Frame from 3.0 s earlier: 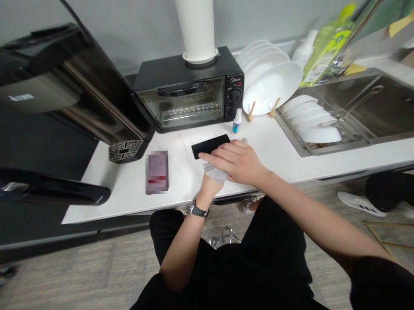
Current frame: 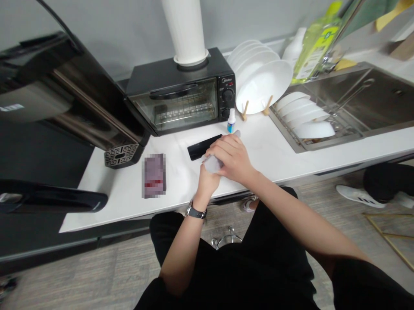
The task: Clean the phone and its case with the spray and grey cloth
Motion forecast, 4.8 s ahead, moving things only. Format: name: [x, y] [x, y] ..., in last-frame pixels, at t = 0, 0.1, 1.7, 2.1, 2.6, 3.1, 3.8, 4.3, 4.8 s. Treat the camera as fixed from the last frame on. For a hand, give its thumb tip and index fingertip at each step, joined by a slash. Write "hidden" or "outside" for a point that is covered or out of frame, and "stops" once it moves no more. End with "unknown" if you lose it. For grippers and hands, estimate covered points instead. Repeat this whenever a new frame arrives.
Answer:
grey cleaning cloth: [213, 164] [213, 160] [210, 163] [218, 148] [210, 153] [208, 167] [215, 147] [209, 155] [205, 160]
black-rimmed phone case: hidden hidden hidden [218, 160] hidden hidden [209, 155] [209, 157] hidden
right hand: [206, 160]/[205, 158] [204, 160]/[207, 156] [208, 155]/[204, 155] [204, 162]/[215, 144] [202, 158]/[204, 147] [206, 160]/[198, 160] [199, 158]/[209, 141] [201, 159]/[202, 153] [203, 155]/[199, 155]

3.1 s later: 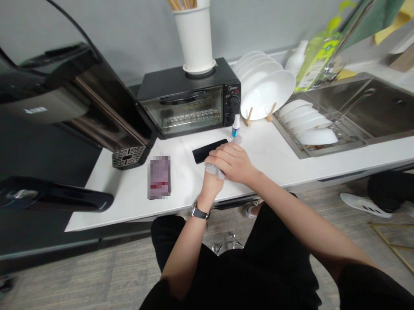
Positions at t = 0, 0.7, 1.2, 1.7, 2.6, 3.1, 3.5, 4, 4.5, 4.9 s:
grey cleaning cloth: [214, 170] [221, 151] [216, 159] [211, 164] [212, 156] [221, 181] [223, 167] [225, 155] [219, 176] [221, 167]
black-rimmed phone case: hidden [214, 159] [214, 161] hidden hidden hidden [228, 165] [225, 163] [223, 163] [222, 162]
right hand: [212, 163]/[204, 163] [205, 162]/[216, 145] [207, 162]/[209, 156] [209, 158]/[205, 158] [205, 160]/[209, 150] [217, 172]/[208, 174] [213, 165]/[221, 161] [210, 164]/[220, 153] [215, 167]/[211, 171] [213, 167]/[219, 161]

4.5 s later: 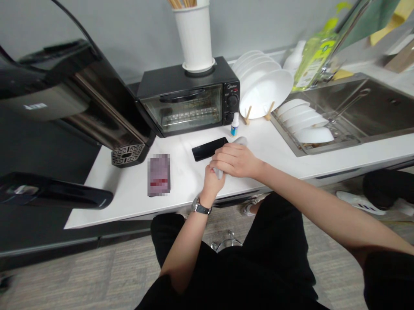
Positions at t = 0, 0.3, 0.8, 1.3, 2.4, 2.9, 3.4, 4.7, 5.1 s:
grey cleaning cloth: [219, 172] [221, 164] [220, 149] [212, 170] [219, 150] [215, 173] [210, 150] [254, 195] [258, 206]
black-rimmed phone case: [222, 160] [221, 160] [219, 160] hidden hidden hidden [224, 174] [216, 169] [218, 170]
left hand: [226, 168]/[223, 171] [224, 166]/[227, 168] [223, 161]/[226, 161] unknown
right hand: [215, 164]/[211, 167] [212, 164]/[218, 158] [206, 157]/[217, 146] [210, 159]/[211, 163] [206, 156]/[216, 141] [213, 162]/[207, 165] [209, 150]/[212, 148] [260, 173]/[249, 184] [278, 207]/[262, 200]

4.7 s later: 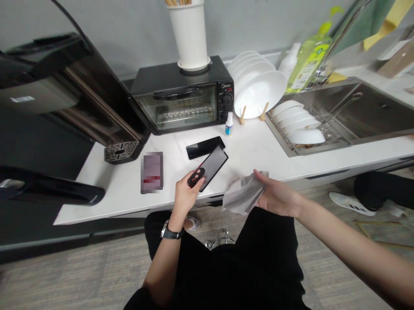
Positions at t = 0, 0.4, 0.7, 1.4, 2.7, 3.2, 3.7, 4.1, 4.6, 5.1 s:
grey cleaning cloth: [244, 194] [246, 203] [247, 190] [204, 185] [204, 187] [222, 157] [205, 173] [214, 178] [234, 153] [202, 185]
black-rimmed phone case: [209, 167] [211, 168] [212, 169] [228, 160] [229, 160] [213, 172] [223, 163] [206, 175] [208, 174] [224, 162]
left hand: [205, 178]/[202, 172] [204, 179]/[202, 172] [205, 176]/[206, 171] [200, 183]/[202, 188] [204, 182]/[206, 186] [208, 175]/[211, 171] [200, 179]/[205, 181] [206, 177]/[209, 179] [207, 175]/[211, 171] [202, 184]/[204, 183]
right hand: [250, 172]/[239, 183] [265, 205]/[249, 198] [265, 191]/[250, 182] [201, 183]/[191, 175] [201, 185]/[192, 174] [221, 155]/[218, 159] [188, 190]/[179, 176] [209, 174]/[202, 166] [215, 161]/[208, 159] [193, 192]/[183, 178]

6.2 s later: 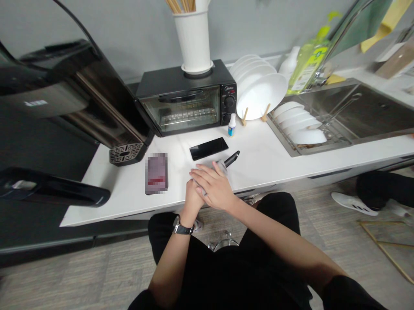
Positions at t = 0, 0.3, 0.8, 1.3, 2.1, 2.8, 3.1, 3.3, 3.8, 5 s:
grey cleaning cloth: [217, 171] [209, 182] [227, 159] [217, 169] [231, 159] [206, 189] [224, 168] [231, 157] [216, 169] [224, 162]
black-rimmed phone case: [230, 160] [229, 161] [216, 170] [229, 160] [217, 171] [227, 161] [212, 175] [217, 171] [228, 160] [213, 174]
left hand: [205, 181]/[208, 184] [205, 185]/[207, 188] [211, 176]/[214, 171] [205, 180]/[208, 183] [211, 176]/[214, 171] [205, 186]/[207, 183] [210, 178]/[213, 173] [211, 177]/[214, 171] [204, 181]/[208, 185] [211, 176]/[214, 171]
right hand: [196, 186]/[189, 173] [199, 187]/[192, 177] [225, 155]/[220, 158] [194, 184]/[189, 172] [228, 154]/[221, 153] [198, 189]/[191, 178] [218, 165]/[216, 164] [228, 155]/[223, 158] [192, 186]/[188, 176] [219, 159]/[211, 160]

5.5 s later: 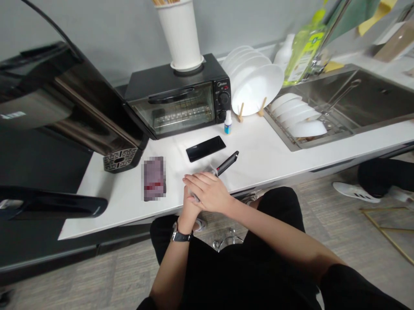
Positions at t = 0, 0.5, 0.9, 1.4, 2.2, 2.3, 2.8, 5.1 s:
grey cleaning cloth: [209, 173] [234, 157] [221, 165] [209, 172] [259, 153] [260, 147] [218, 162] [216, 172]
black-rimmed phone case: [215, 174] [217, 173] [211, 177] [225, 163] [217, 170] [223, 166] hidden hidden
right hand: [187, 198]/[182, 182] [231, 153]/[226, 158] [215, 162]/[205, 161] [194, 192]/[184, 179] [272, 140]/[256, 140] [278, 135]/[255, 132] [210, 159]/[208, 153] [209, 168]/[208, 169]

